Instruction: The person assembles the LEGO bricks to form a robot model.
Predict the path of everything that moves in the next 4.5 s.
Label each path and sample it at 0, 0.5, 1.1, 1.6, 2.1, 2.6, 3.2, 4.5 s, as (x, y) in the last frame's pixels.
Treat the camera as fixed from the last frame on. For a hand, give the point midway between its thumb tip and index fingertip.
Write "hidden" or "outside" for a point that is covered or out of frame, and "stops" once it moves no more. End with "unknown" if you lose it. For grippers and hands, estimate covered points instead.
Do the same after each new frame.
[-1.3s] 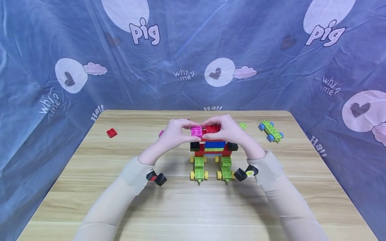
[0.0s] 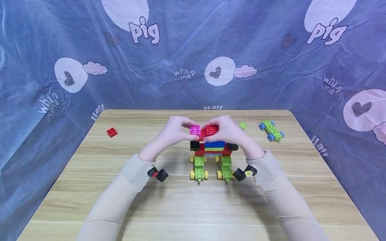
left hand: (202, 132) (202, 132) (202, 132) (203, 132) (205, 130) (197, 125) (175, 121) (169, 133)
right hand: (207, 136) (207, 135) (207, 136) (207, 135) (209, 134) (210, 130) (206, 124) (203, 130)

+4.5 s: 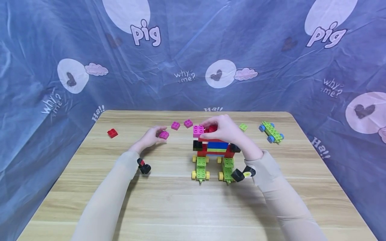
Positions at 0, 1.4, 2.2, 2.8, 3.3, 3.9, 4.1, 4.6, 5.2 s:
pink square brick: (164, 135) (165, 136) (173, 124) (184, 119) (189, 123) (191, 127) stops
left hand: (169, 135) (168, 135) (178, 124) (190, 120) (195, 124) (197, 128) stops

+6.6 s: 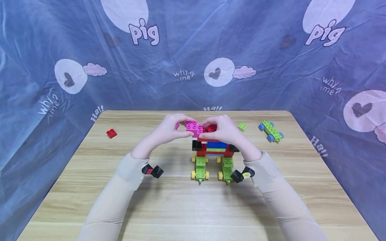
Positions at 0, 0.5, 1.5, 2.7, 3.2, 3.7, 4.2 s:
left hand: (197, 128) (194, 122) (178, 117) (178, 125) (179, 128) (177, 130) (176, 132)

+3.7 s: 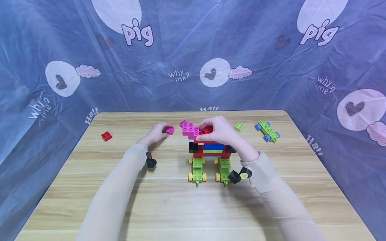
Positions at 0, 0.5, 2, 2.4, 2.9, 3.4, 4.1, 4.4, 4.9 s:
pink square brick: (169, 131) (168, 133) (194, 106) (213, 112) (226, 119) (230, 122) (234, 127) (237, 128) (238, 130)
left hand: (173, 131) (172, 133) (197, 106) (216, 110) (228, 117) (234, 121) (236, 127) (236, 129) (235, 132)
right hand: (200, 134) (199, 133) (214, 112) (223, 112) (230, 119) (232, 122) (237, 127) (239, 129) (240, 131)

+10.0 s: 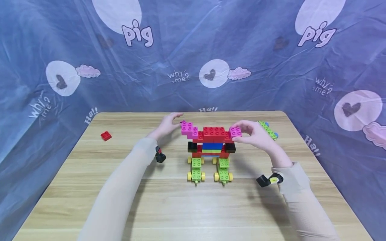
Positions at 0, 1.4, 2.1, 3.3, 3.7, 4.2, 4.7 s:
pink square brick: (183, 123) hidden (179, 126) (178, 129) (179, 124) (185, 115) (187, 105)
left hand: (186, 119) (187, 126) (186, 127) (183, 129) (182, 126) (187, 116) (191, 105)

